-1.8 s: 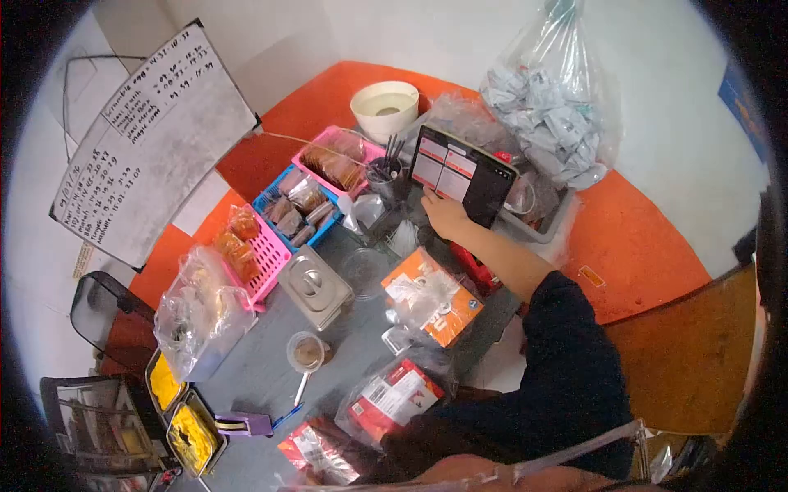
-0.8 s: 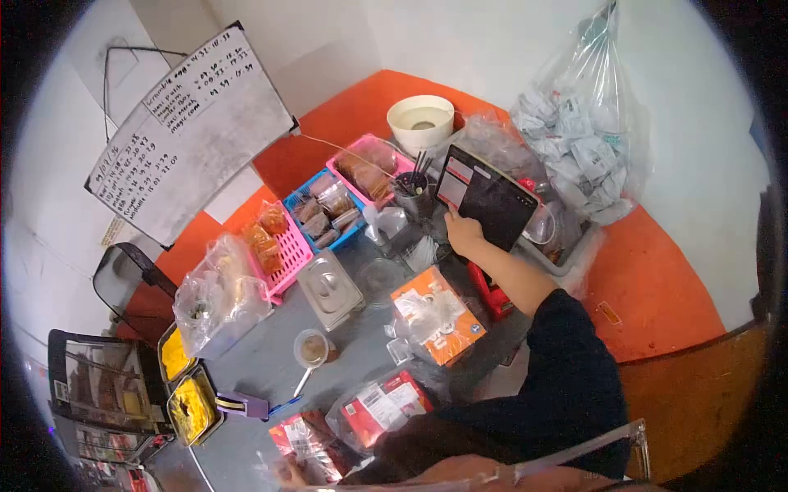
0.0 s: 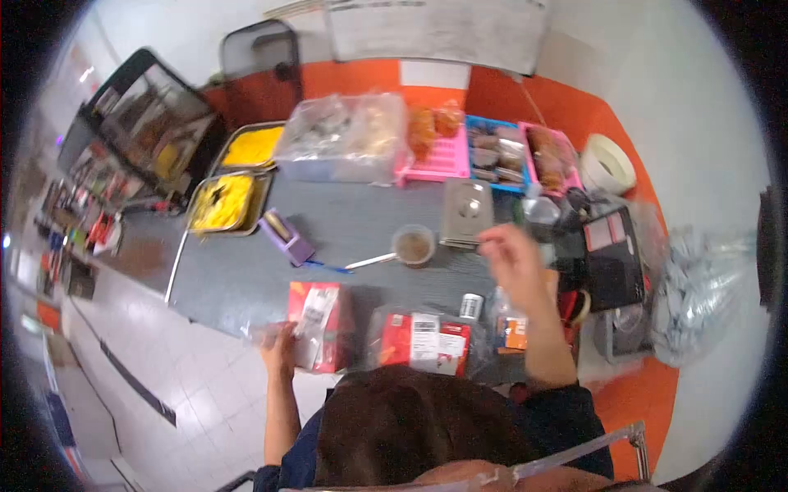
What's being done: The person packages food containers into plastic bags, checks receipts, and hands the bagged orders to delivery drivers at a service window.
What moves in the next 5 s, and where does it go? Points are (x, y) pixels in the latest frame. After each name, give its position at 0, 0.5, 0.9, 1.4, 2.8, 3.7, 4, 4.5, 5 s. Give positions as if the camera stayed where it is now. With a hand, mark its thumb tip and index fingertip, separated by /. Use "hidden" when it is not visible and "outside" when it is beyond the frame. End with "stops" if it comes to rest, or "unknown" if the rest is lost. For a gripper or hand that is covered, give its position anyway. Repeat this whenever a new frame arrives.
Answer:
red food boxes in a tied clear bag: (319, 326) (265, 323) (266, 322) (274, 321) hidden (289, 300) stops
white paper receipt: (472, 306) (472, 306) (472, 306) (472, 306) (472, 306) (472, 306) (472, 306) (477, 302) (342, 406)
left hand: (287, 329)/(283, 325) (243, 321)/(239, 320) (250, 322)/(247, 321) (253, 321)/(250, 316) outside (448, 486)/(454, 466) (437, 397)/(431, 386) (475, 303)/(474, 288) (339, 381)/(344, 375)
right hand: (484, 246)/(480, 237) (288, 242)/(291, 246) (315, 238)/(319, 234) (314, 252)/(321, 229) unknown

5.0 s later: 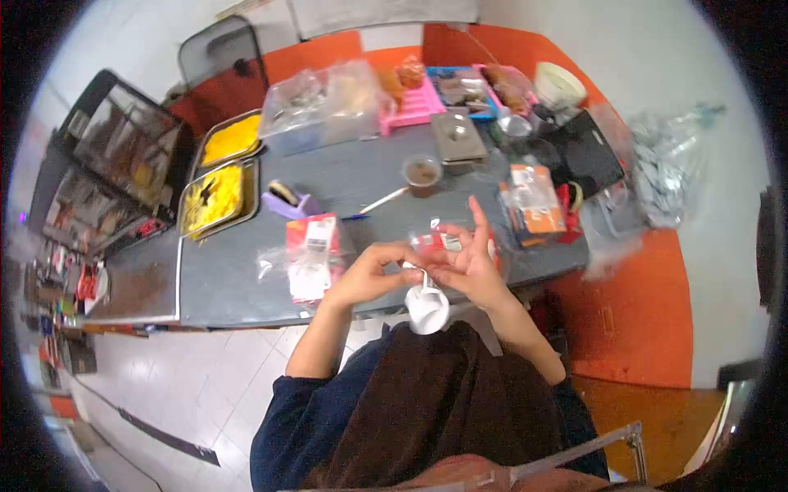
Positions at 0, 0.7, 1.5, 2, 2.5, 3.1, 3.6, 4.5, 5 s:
red food boxes in a tied clear bag: (314, 258) (314, 258) (315, 263) (312, 259) (317, 261) (688, 342) hidden hidden hidden
white paper receipt: (426, 305) (337, 252) (333, 263) (332, 258) (330, 261) (673, 323) hidden hidden hidden
left hand: (419, 275)/(420, 269) (342, 251)/(314, 217) (327, 302)/(331, 302) (327, 303)/(334, 307) (290, 294)/(296, 285) (606, 278)/(606, 271) unknown
right hand: (435, 270)/(469, 201) (350, 218)/(368, 171) (340, 210)/(343, 202) (339, 306)/(350, 259) (341, 306)/(344, 266) (639, 419)/(702, 384) unknown

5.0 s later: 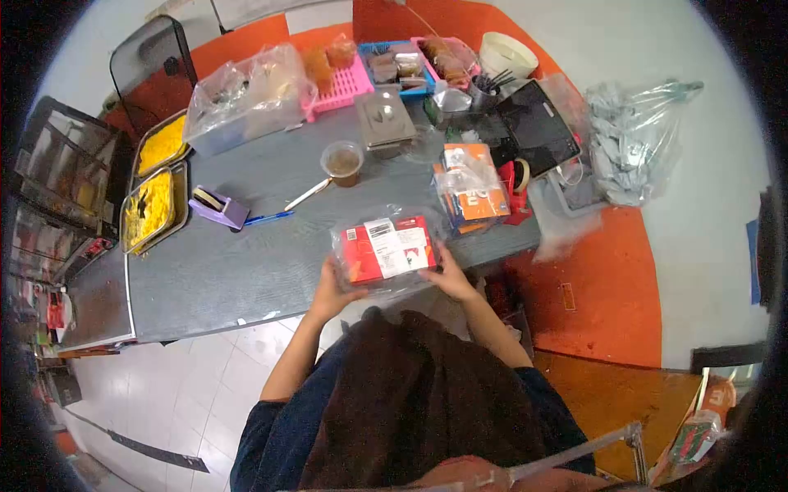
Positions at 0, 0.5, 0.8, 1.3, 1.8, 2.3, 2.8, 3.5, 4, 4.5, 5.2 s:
red food box in an open clear bag: (387, 248) (374, 239) (370, 241) (371, 247) (375, 239) (378, 234) (369, 243) (372, 236) (379, 230) (377, 234) (375, 228)
small clear condiment packet: hidden hidden hidden (448, 90) (467, 75) hidden hidden hidden hidden hidden hidden
black plastic utensil: hidden hidden hidden hidden hidden hidden (498, 79) (486, 179) (402, 242) (353, 278) hidden
left hand: (368, 291)/(337, 252) (356, 271)/(326, 251) (350, 266)/(324, 257) (366, 293)/(339, 302) (383, 288)/(387, 295) (377, 296)/(386, 294) (373, 302)/(385, 303) (360, 277)/(322, 272) (328, 276)/(328, 279) (324, 294)/(320, 299) (298, 235)/(261, 183)
right hand: (419, 273)/(433, 243) (467, 223)/(467, 211) (562, 160)/(559, 161) (457, 93)/(456, 94) (476, 78)/(482, 76) (428, 267)/(416, 266) (504, 73)/(514, 68) (532, 157)/(526, 149) (361, 280)/(356, 274) (373, 280)/(368, 277) (428, 150)/(422, 148)

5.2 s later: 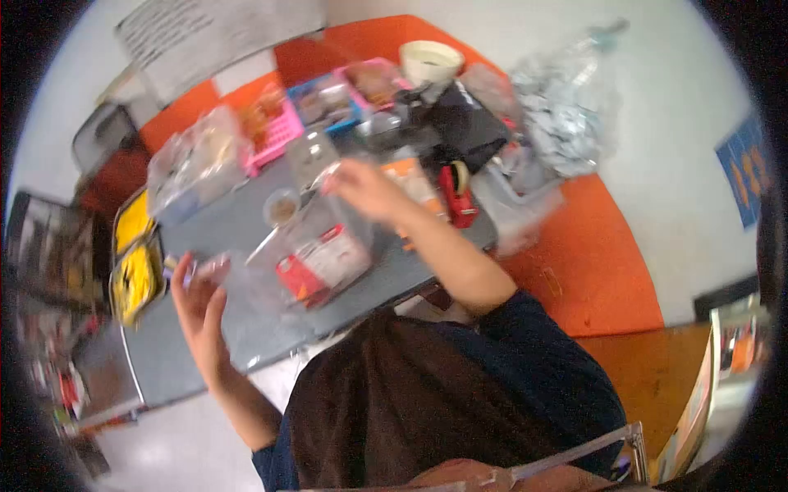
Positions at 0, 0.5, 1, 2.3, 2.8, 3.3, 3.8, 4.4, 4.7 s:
small clear plastic bag: hidden (557, 192) hidden (282, 411) (251, 411) (276, 393) (286, 378) (287, 394) (294, 379)
left hand: (222, 291)/(189, 255) (261, 283)/(227, 274) (367, 283)/(361, 284) (275, 424)/(274, 409) (245, 412)/(244, 412) (298, 407)/(278, 384) (276, 392)/(274, 390) (277, 409)/(269, 404) (289, 385)/(292, 390)
right hand: (330, 186)/(327, 185) (539, 185)/(544, 185) (550, 180)/(550, 177) (304, 407)/(307, 402) (289, 430)/(273, 409) (298, 400)/(298, 391) (306, 376)/(291, 357) (307, 388)/(310, 382) (292, 395)/(305, 387)

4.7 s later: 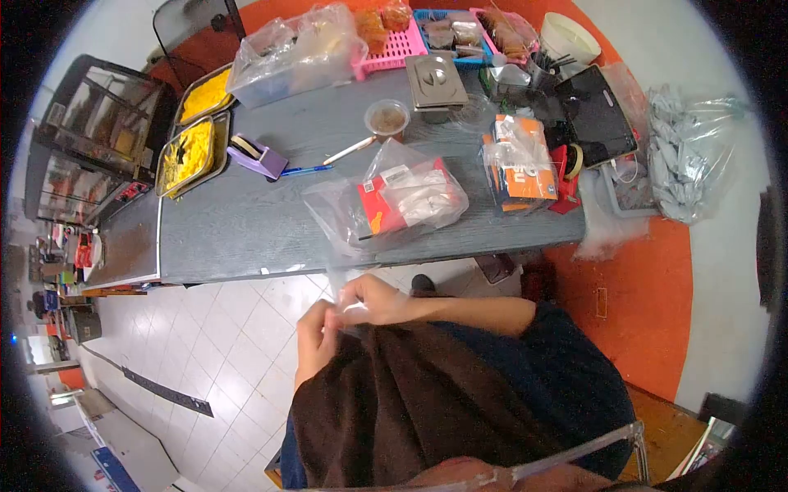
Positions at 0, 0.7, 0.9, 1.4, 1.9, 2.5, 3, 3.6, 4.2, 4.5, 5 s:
small clear plastic bag: (345, 307) (331, 315) (343, 337) (329, 332) (313, 311) (313, 320) (318, 335) (312, 343) (326, 319) (339, 304) (306, 277)
left hand: (338, 312)/(336, 319) (317, 330)/(308, 337) (334, 339)/(323, 342) (334, 339)/(331, 332) (283, 337)/(282, 341) (310, 317)/(297, 301) (307, 319)/(305, 314) (300, 321)/(301, 325) (314, 313)/(318, 313) (292, 303)/(303, 307) (251, 303)/(250, 317)
right hand: (337, 325)/(354, 320) (351, 317)/(348, 310) (351, 337)/(343, 331) (332, 327)/(328, 321) (349, 293)/(325, 290) (327, 307)/(316, 300) (314, 318)/(311, 310) (319, 330)/(314, 321) (342, 331)/(353, 309) (369, 308)/(372, 279) (369, 228)/(338, 206)

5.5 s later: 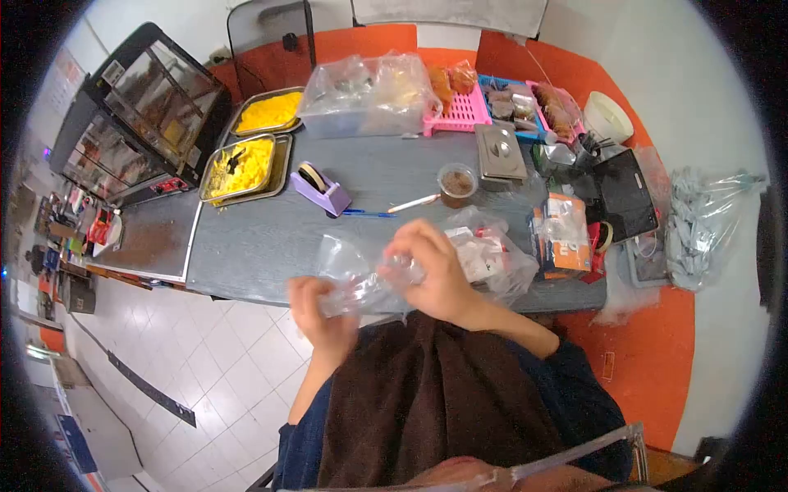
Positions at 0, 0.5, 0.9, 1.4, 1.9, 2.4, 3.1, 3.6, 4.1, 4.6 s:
lidded plastic cup of brown sauce: (457, 184) (457, 184) (457, 184) (443, 182) (338, 263) (344, 265) (322, 249) (334, 259) (344, 262) (342, 261)
small clear plastic bag: (361, 277) (325, 266) (339, 258) (357, 251) (344, 257) (339, 260) (316, 239) (325, 248) (336, 253) (339, 254)
left hand: (337, 285)/(328, 294) (299, 264)/(287, 273) (334, 266)/(325, 262) (343, 253)/(333, 258) (325, 260)/(330, 264) (309, 264)/(307, 266) (309, 242)/(305, 222) (320, 244)/(303, 228) (328, 249)/(328, 248) (332, 242)/(332, 242)
right hand: (398, 260)/(398, 254) (354, 246)/(356, 231) (352, 273)/(342, 257) (448, 199)/(427, 165) (350, 277)/(321, 242) (370, 258)/(371, 260) (330, 233)/(322, 218) (323, 247)/(318, 237) (337, 233)/(338, 236) (343, 257)/(345, 249)

